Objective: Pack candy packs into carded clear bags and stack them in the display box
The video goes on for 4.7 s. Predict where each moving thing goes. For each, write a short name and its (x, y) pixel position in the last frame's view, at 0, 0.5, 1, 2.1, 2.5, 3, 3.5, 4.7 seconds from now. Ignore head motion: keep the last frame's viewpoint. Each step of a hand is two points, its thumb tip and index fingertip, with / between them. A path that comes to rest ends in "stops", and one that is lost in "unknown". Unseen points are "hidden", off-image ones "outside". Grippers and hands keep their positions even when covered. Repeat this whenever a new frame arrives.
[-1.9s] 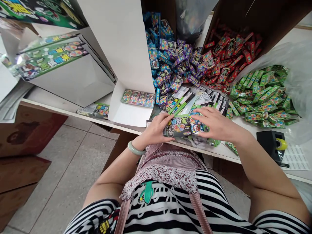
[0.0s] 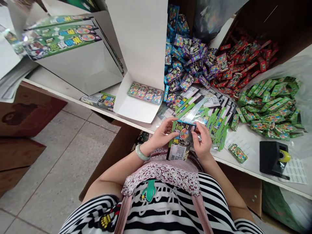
clear bag with black and green card: (180, 141) (181, 142) (181, 143) (183, 143) (183, 140) (186, 142) (185, 144) (139, 88)
left hand: (179, 134)/(178, 120) (178, 130)/(177, 122) (180, 127)/(179, 121) (180, 129)/(181, 126) (181, 125)/(179, 122) (184, 125)/(183, 123) (183, 126)/(184, 126) (135, 102)/(134, 92)
right hand: (194, 132)/(193, 122) (198, 127)/(194, 123) (192, 129)/(193, 125) (195, 130)/(192, 129) (253, 144)/(251, 140) (255, 149)/(255, 151) (189, 124)/(191, 126) (201, 115)/(199, 115)

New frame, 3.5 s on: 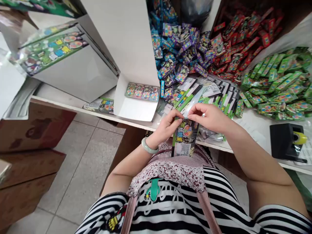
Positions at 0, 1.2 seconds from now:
clear bag with black and green card: (185, 137) (131, 87)
left hand: (181, 120)/(182, 120) (129, 101)/(127, 92)
right hand: (186, 117)/(189, 119) (198, 106)/(197, 106)

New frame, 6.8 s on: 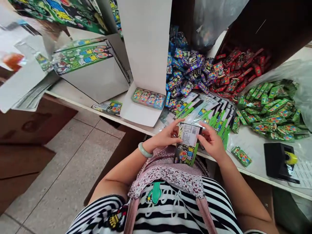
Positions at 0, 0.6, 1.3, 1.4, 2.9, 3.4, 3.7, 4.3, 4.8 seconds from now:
clear bag with black and green card: (187, 143) (187, 145) (186, 147) (187, 147) (190, 144) (190, 146) (187, 145) (190, 145) (186, 113)
right hand: (197, 136)/(197, 125) (200, 130)/(200, 127) (197, 132)/(197, 135) (197, 132)/(197, 134) (251, 148)/(251, 150) (197, 129)/(197, 131) (191, 126)/(193, 128) (197, 127)/(196, 125) (265, 123)/(272, 127)

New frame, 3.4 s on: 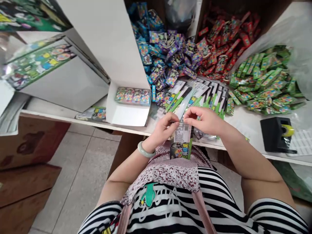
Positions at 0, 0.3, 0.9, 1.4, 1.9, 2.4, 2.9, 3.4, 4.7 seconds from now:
clear bag with black and green card: (181, 140) (178, 139) (183, 139) (175, 105) (177, 106) (171, 110) (182, 109) (180, 112) (181, 119)
green candy pack: hidden hidden hidden (260, 105) (231, 106) (187, 119) (224, 108) (204, 108) (202, 119)
left hand: (179, 122)/(178, 124) (177, 121)/(176, 123) (179, 123)/(179, 118) (161, 101)/(156, 98) (164, 111)/(158, 100) (184, 119)/(186, 119) (182, 122)/(185, 97) (182, 125)/(185, 98) (181, 133)/(181, 107)
right hand: (185, 121)/(186, 123) (180, 119)/(182, 120) (187, 118)/(186, 117) (260, 99)/(267, 102) (242, 107)/(241, 104) (187, 129)/(184, 116) (214, 117)/(219, 98) (201, 119)/(201, 100) (192, 132)/(194, 108)

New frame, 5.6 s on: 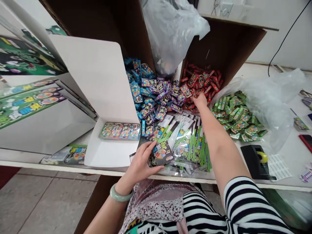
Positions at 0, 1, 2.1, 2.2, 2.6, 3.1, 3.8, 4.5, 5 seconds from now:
clear bag with black and green card: (157, 153) (160, 160) (170, 163) (170, 164) (164, 156) (152, 156) (166, 156) (170, 158) (157, 163)
red candy pack: (194, 96) (195, 140) (188, 161) (187, 162) hidden hidden hidden hidden hidden
purple candy pack: hidden hidden hidden hidden hidden (180, 104) (192, 142) (184, 153) hidden
left hand: (162, 164)/(156, 140) (166, 173)/(160, 146) (171, 180)/(171, 150) (172, 178)/(171, 150) (170, 170)/(162, 143) (159, 167)/(151, 142) (170, 168)/(165, 143) (173, 171)/(169, 145) (162, 180)/(155, 150)
right hand: (193, 97)/(197, 95) (197, 137)/(193, 133) (192, 169)/(180, 156) (189, 171)/(179, 154) (181, 141)/(176, 136) (180, 108)/(179, 105) (193, 146)/(195, 133) (183, 151)/(183, 142) (157, 131)/(154, 129)

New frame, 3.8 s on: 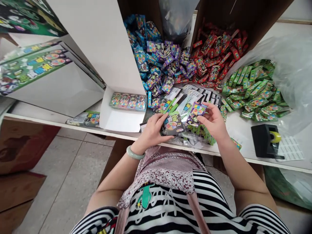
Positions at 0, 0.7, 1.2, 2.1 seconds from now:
clear bag with black and green card: (169, 125) (172, 127) (159, 130) (151, 127)
purple candy pack: (196, 114) (187, 123) hidden hidden
blue candy pack: (150, 99) (150, 99) (150, 99) (183, 108)
left hand: (172, 137)/(168, 113) (175, 139)/(172, 115) (164, 145)/(157, 117) (156, 140)/(148, 115)
right hand: (197, 117)/(200, 105) (185, 121)/(186, 113) (161, 100)/(158, 99) (191, 108)/(188, 108)

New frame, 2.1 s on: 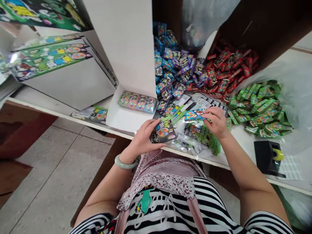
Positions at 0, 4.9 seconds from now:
clear bag with black and green card: (162, 131) (158, 123)
left hand: (166, 144)/(161, 118) (178, 131)/(177, 130)

